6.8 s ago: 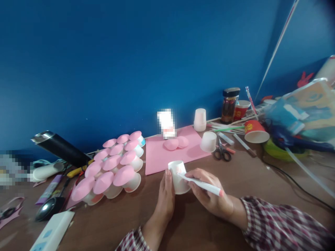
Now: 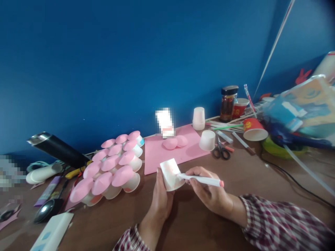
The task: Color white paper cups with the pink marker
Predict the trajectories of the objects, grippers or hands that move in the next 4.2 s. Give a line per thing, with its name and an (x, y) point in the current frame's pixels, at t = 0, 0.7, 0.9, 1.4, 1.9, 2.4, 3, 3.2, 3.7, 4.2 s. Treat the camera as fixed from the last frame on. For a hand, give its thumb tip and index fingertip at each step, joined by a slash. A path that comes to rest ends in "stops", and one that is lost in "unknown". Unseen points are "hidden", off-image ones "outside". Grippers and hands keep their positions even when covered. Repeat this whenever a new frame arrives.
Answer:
left hand: (160, 167)/(175, 168) (161, 167)/(175, 169) (161, 167)/(174, 170) (159, 167)/(175, 169) (164, 169)/(172, 167) (172, 171)/(169, 158) (177, 174)/(170, 159) stops
right hand: (192, 179)/(187, 177) (192, 175)/(188, 174) (192, 176)/(188, 176) (192, 180)/(187, 178) (195, 180)/(190, 179) (193, 177)/(187, 176) (193, 175)/(187, 171) (194, 174)/(187, 171) stops

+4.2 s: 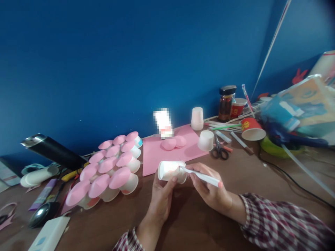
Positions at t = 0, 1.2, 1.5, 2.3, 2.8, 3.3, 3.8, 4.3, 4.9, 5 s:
white paper cup: (172, 172) (171, 170) (170, 169) (170, 168) (172, 168) (172, 169) (171, 169) (170, 169) (170, 168) (171, 164)
white marker with pink end: (202, 176) (204, 172) (198, 174) (197, 172) (196, 171) (197, 168) (196, 169) (195, 170) (197, 172) (199, 171)
left hand: (176, 176)/(169, 161) (170, 173)/(169, 160) (170, 172)/(168, 160) (170, 174)/(166, 159) stops
right hand: (193, 174)/(187, 171) (195, 169)/(190, 163) (189, 172)/(184, 165) (189, 171)/(185, 164) (188, 171)/(184, 162) (189, 166)/(185, 160) (187, 168)/(184, 161) (186, 170)/(183, 164) (185, 173)/(185, 170) (186, 171)/(187, 169)

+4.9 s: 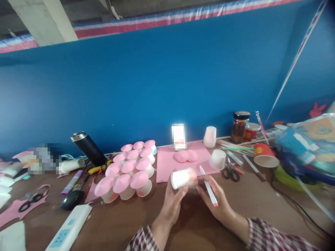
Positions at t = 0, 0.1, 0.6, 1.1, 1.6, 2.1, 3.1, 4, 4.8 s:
white paper cup: (184, 179) (186, 176) (188, 173) (184, 171) (195, 177) (191, 174) (183, 177) (177, 175) (179, 176)
white marker with pink end: (209, 187) (211, 187) (212, 187) (212, 181) (219, 182) (215, 184) (206, 193) (200, 185) (199, 188)
left hand: (186, 186)/(179, 169) (186, 186)/(178, 169) (181, 182)/(176, 172) (181, 185)/(174, 173) (183, 191)/(193, 187) (189, 189)/(183, 174) (190, 188)/(183, 176) (181, 181)/(179, 173) (183, 183)/(180, 174)
right hand: (198, 186)/(198, 183) (199, 185)/(199, 183) (201, 184)/(201, 182) (203, 181)/(202, 174) (209, 177)/(209, 174) (205, 180)/(205, 178) (196, 190)/(198, 189) (195, 186)/(193, 181) (195, 188)/(193, 182)

